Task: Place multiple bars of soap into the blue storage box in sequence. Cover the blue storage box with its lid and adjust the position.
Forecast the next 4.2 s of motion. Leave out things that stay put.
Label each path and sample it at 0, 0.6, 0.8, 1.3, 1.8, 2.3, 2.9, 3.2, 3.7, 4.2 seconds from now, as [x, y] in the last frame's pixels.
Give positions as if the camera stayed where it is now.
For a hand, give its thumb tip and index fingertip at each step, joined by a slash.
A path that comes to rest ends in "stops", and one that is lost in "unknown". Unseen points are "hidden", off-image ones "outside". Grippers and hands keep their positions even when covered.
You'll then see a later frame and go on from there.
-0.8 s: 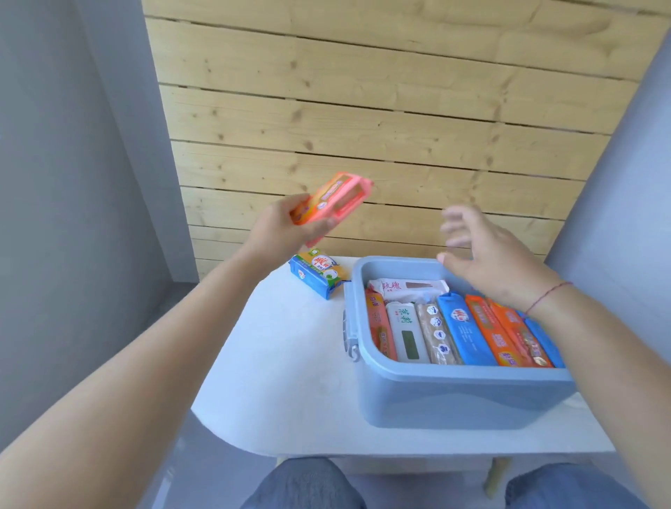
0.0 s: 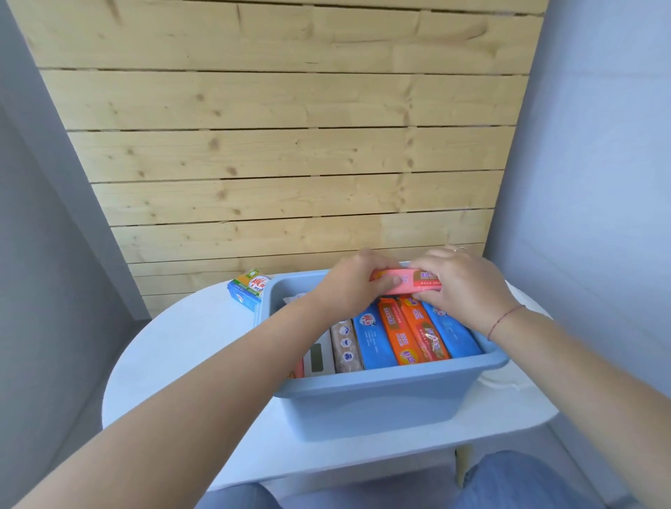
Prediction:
pink and orange soap bar: [407, 280] [405, 291] [403, 291] [420, 287] stops
blue, green and yellow soap bar: [250, 289] [250, 289] [250, 289] [250, 289] [265, 298] [252, 282] [394, 309] [398, 312] [356, 310] [356, 310]
white storage box lid: [510, 369] [510, 369] [510, 369] [510, 369] [510, 369] [510, 369] [510, 369] [510, 369] [500, 325] [517, 317]
left hand: [396, 277]/[401, 265] [374, 291]/[399, 287] [374, 296]/[400, 290] [223, 261]/[246, 235] [260, 324]/[272, 268] [268, 298]/[250, 269] [428, 334]/[394, 279] [427, 328]/[401, 271] [472, 323]/[442, 273] [472, 319]/[440, 277]
right hand: [411, 288]/[403, 266] [422, 285]/[409, 289] [428, 291]/[413, 296] [319, 303]/[304, 297] [309, 322]/[293, 311] [318, 328]/[297, 314] [432, 275]/[408, 268] [496, 256]/[480, 249] [549, 327]/[543, 310] [554, 299]/[567, 309]

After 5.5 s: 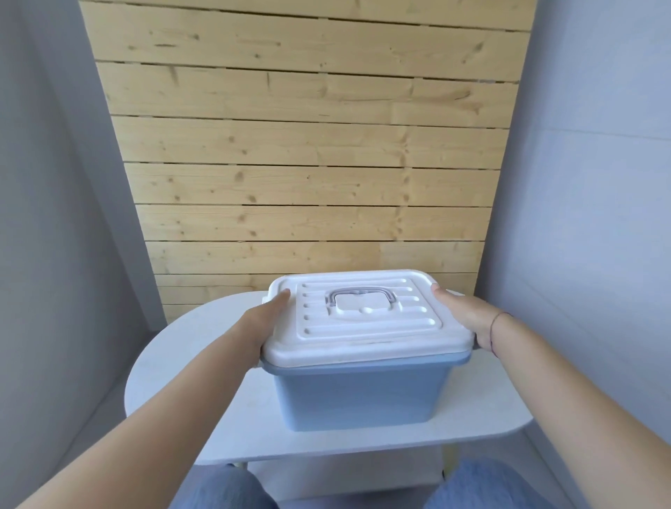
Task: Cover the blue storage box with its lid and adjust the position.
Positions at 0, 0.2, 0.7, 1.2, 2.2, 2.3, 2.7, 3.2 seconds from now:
left hand: [293, 290]/[293, 316] [286, 290]/[288, 324] [285, 298]/[270, 322] [268, 302]/[270, 319] [276, 308]/[277, 316] [269, 310]/[274, 318] [270, 312]/[270, 317] [290, 308]/[263, 291]
right hand: [428, 283]/[425, 307] [435, 301]/[427, 318] [429, 306]/[421, 309] [441, 302]/[442, 320] [443, 300]/[442, 311] [444, 300]/[445, 309] [446, 300]/[447, 303] [436, 314]/[431, 296]

